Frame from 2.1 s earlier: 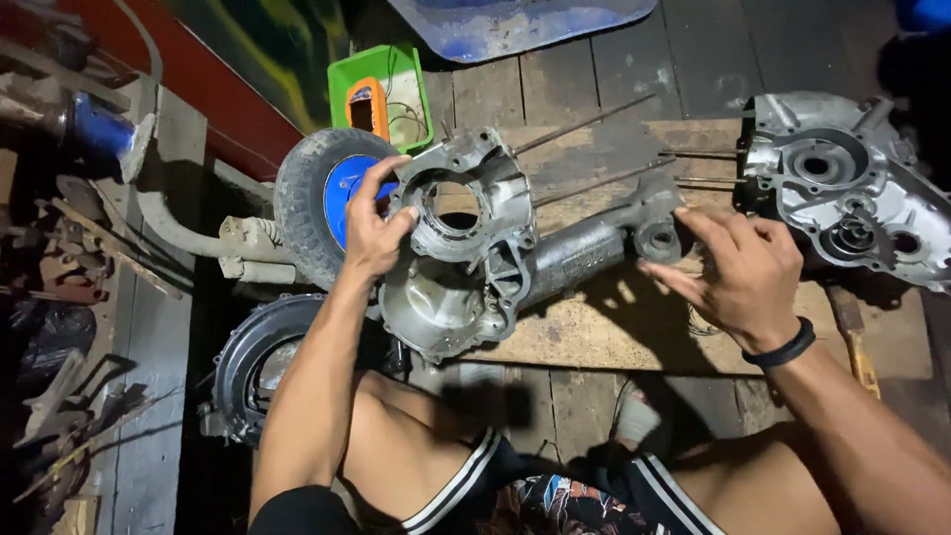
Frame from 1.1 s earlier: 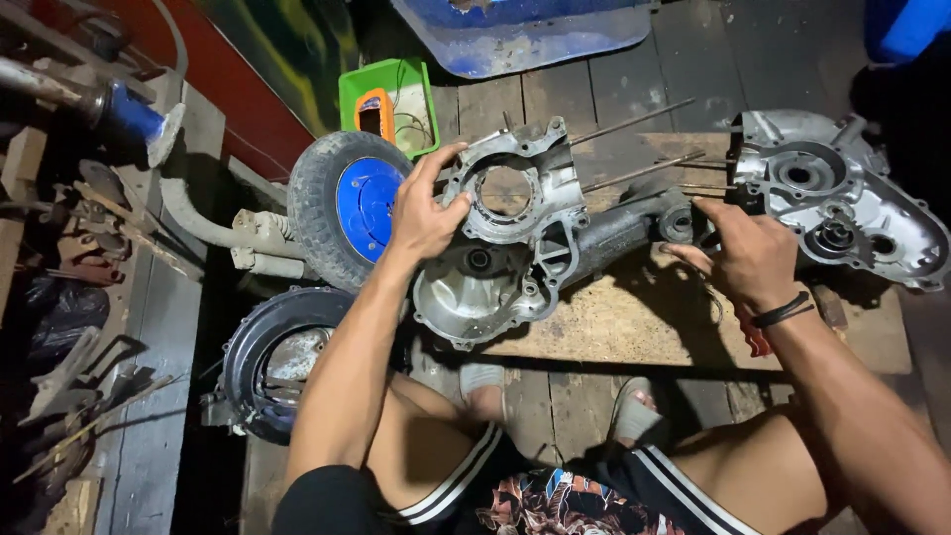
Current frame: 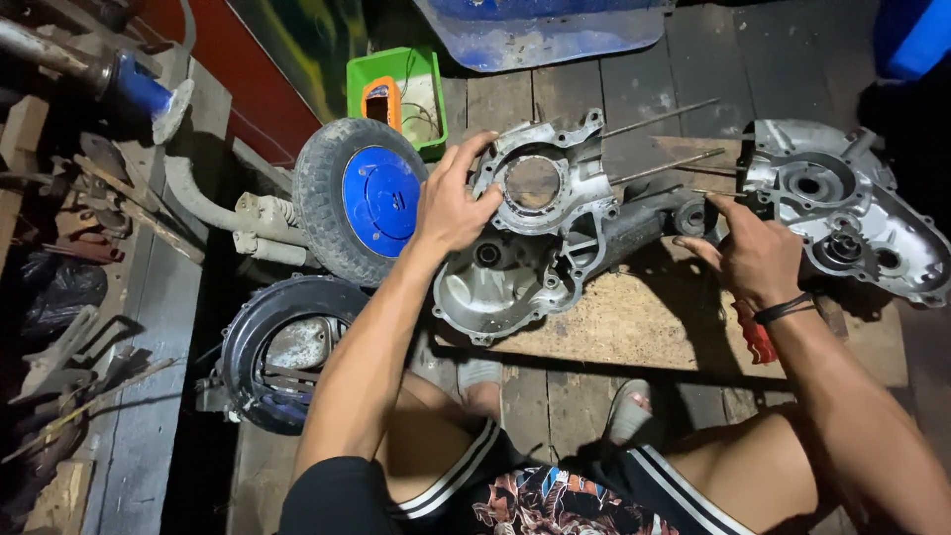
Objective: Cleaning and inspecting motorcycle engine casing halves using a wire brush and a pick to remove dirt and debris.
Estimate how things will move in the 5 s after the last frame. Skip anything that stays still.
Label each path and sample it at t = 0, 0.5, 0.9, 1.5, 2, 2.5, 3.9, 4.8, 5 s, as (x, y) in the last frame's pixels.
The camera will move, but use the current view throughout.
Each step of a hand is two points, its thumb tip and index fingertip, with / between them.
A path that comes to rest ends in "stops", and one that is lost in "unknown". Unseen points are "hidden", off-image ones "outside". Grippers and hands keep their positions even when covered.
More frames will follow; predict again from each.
silver engine casing half with long mounting arm: (550, 239) (570, 263) (582, 277) (574, 268) (557, 245) (546, 231) (546, 231) (564, 251) (564, 253)
left hand: (495, 191)/(491, 134) (519, 214)/(515, 155) (537, 236)/(535, 176) (529, 223)/(526, 162) (505, 195)/(498, 136) (492, 179)/(487, 121) (492, 181)/(489, 124) (519, 199)/(514, 143) (519, 200)/(513, 144)
right hand: (683, 240)/(715, 194) (692, 259)/(721, 207) (697, 269)/(723, 220) (695, 262)/(723, 212) (687, 243)/(714, 190) (682, 228)/(709, 179) (680, 230)/(709, 175) (677, 219)/(695, 185) (679, 217)/(698, 184)

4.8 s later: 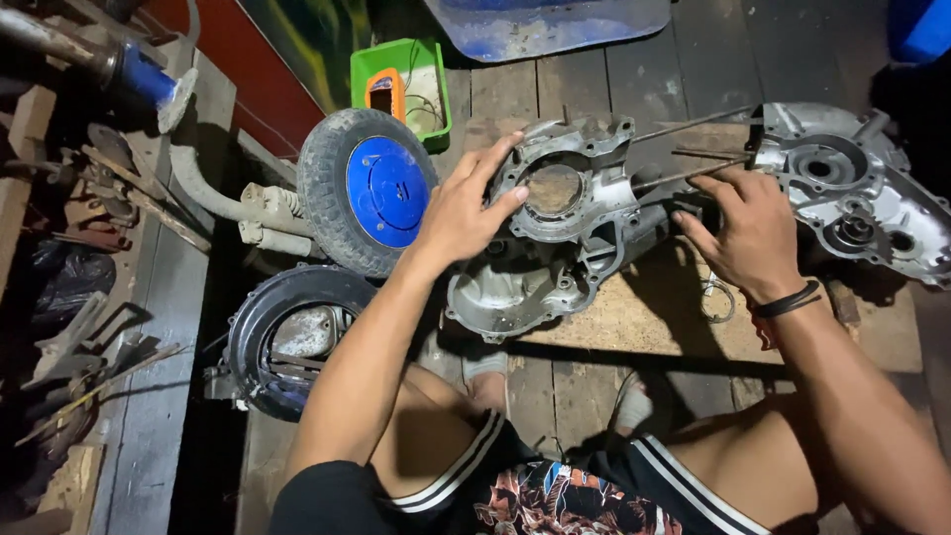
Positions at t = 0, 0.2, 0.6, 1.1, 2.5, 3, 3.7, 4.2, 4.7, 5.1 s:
silver engine casing half with long mounting arm: (566, 245) (567, 247) (567, 247) (570, 254) (590, 286) (593, 291) (593, 285) stops
left hand: (520, 192)/(515, 135) (521, 194)/(515, 137) (522, 194)/(515, 138) (532, 210)/(510, 133) (558, 260)/(536, 181) (565, 278)/(545, 193) (566, 277)/(555, 180) (562, 276)/(553, 176) (559, 271)/(546, 173) (553, 264)/(541, 168)
right hand: (681, 213)/(700, 178) (684, 210)/(704, 177) (685, 210)/(704, 180) (672, 193)/(716, 131) (702, 228)/(722, 166) (712, 240)/(728, 183) (708, 233)/(729, 181) (704, 231)/(725, 176) (706, 224)/(721, 172) (694, 222)/(724, 162)

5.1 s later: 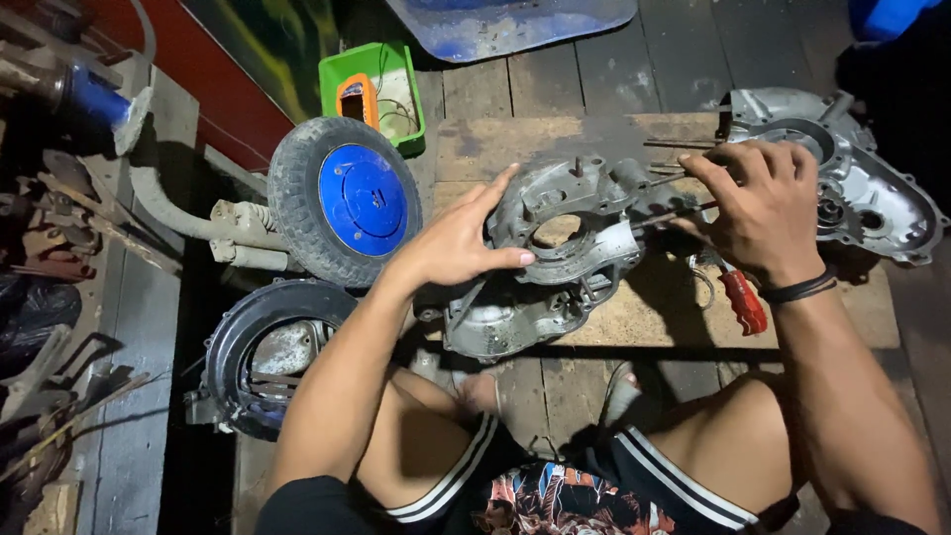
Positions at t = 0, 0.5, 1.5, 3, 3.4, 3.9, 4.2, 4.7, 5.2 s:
left hand: (527, 260)/(511, 164) (521, 249)/(503, 157) (521, 247)/(503, 154) (539, 270)/(526, 170) (537, 269)/(523, 170) (538, 269)/(525, 169) (533, 256)/(516, 159) (523, 239)/(511, 148) (527, 240)/(511, 155)
right hand: (667, 210)/(692, 148) (668, 207)/(692, 141) (672, 201)/(687, 140) (686, 217)/(693, 161) (678, 214)/(691, 159) (680, 216)/(693, 160) (678, 207)/(695, 149) (601, 262)/(618, 211) (544, 277)/(567, 233)

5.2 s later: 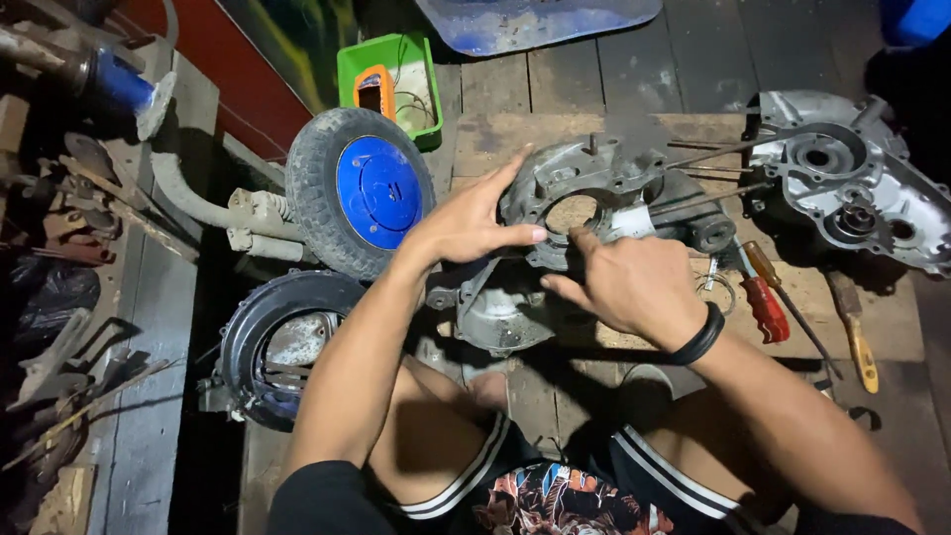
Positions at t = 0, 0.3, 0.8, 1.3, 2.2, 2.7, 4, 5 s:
silver engine casing half with long mounting arm: (572, 263) (572, 263) (570, 263) (569, 263) (545, 232) (543, 228) (536, 202) (535, 198)
left hand: (539, 238)/(525, 153) (539, 239)/(525, 154) (539, 239)/(524, 153) (539, 242)/(526, 151) (500, 180)/(483, 122) (494, 176)/(480, 119) (507, 117)/(480, 87) (498, 112)/(480, 88)
right hand: (555, 276)/(580, 232) (594, 256)/(591, 226) (591, 261)/(585, 240) (588, 260)/(599, 249) (713, 165)/(734, 141) (690, 181)/(714, 116) (771, 258)/(790, 251) (726, 306)/(718, 290)

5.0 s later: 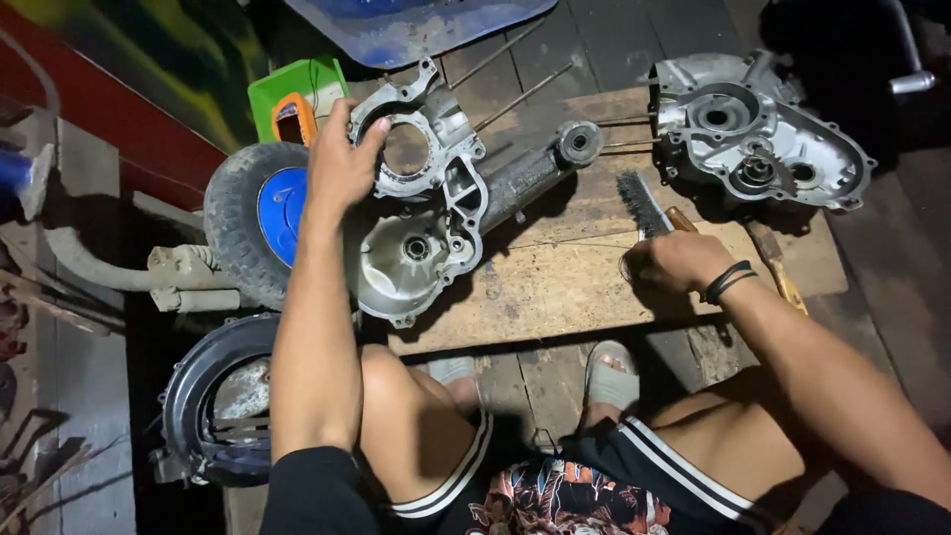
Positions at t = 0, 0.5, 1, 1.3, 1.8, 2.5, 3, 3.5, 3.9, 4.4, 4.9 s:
long screwdriver with amber handle: (703, 250) (717, 265) (710, 260) (706, 260) (705, 261) (702, 262) (703, 254) (696, 218) (694, 146) (463, 177) (433, 184)
left hand: (382, 127)/(361, 107) (386, 126)/(362, 109) (386, 129)/(358, 109) (385, 128)/(359, 110) (372, 128)/(357, 112) (368, 130)/(356, 113) (370, 128)/(360, 114) (368, 133)/(360, 112) (354, 135)/(362, 116) (358, 127)/(366, 113) (362, 129)/(370, 116)
right hand: (649, 275)/(641, 260) (713, 243)/(715, 230) (701, 235)/(710, 237) (702, 237)/(711, 239) (701, 240)/(708, 239) (702, 240)/(709, 243) (701, 227)/(714, 224) (699, 206)/(719, 182) (730, 140)/(741, 122) (519, 186)/(521, 157) (495, 200)/(490, 185)

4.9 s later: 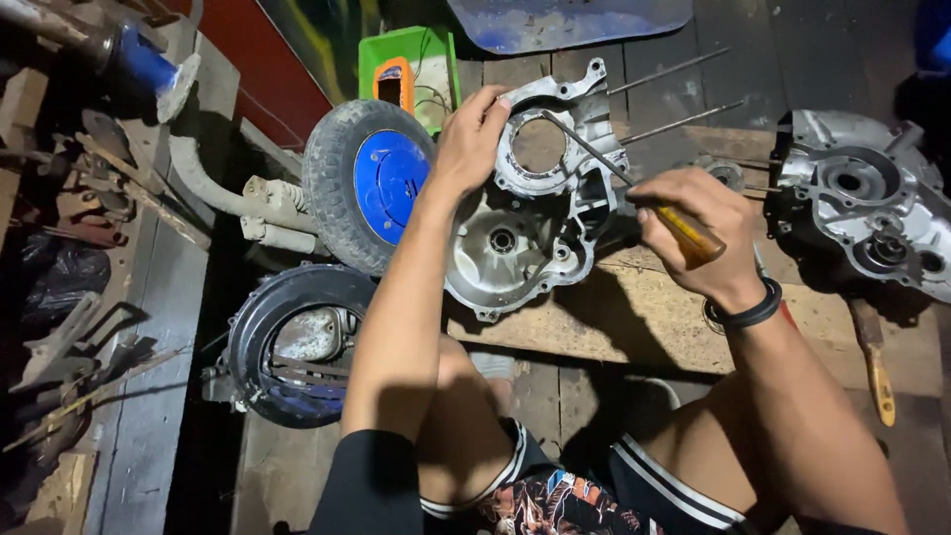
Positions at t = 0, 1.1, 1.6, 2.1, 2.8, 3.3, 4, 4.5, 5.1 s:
silver engine casing half with long mounting arm: (554, 199) (558, 203) (557, 204) (559, 204) (556, 202) (556, 203) (562, 211) (566, 223) (567, 227)
long screwdriver with amber handle: (635, 187) (623, 196) (622, 196) (626, 196) (777, 156) (814, 173) (729, 166) (727, 154) (732, 156)
left hand: (503, 105)/(509, 93) (507, 107)/(511, 95) (506, 109)/(509, 94) (504, 109)/(511, 94) (504, 105)/(511, 93) (504, 109)/(509, 95) (531, 118)/(528, 101) (537, 131)/(535, 110) (540, 136)/(535, 116)
right hand: (637, 211)/(637, 194) (629, 223)/(622, 205) (629, 220)/(623, 204) (631, 229)/(627, 213) (710, 219)/(764, 172) (788, 206)/(913, 124) (705, 169)/(698, 131) (699, 151)/(692, 147) (675, 156)/(702, 154)

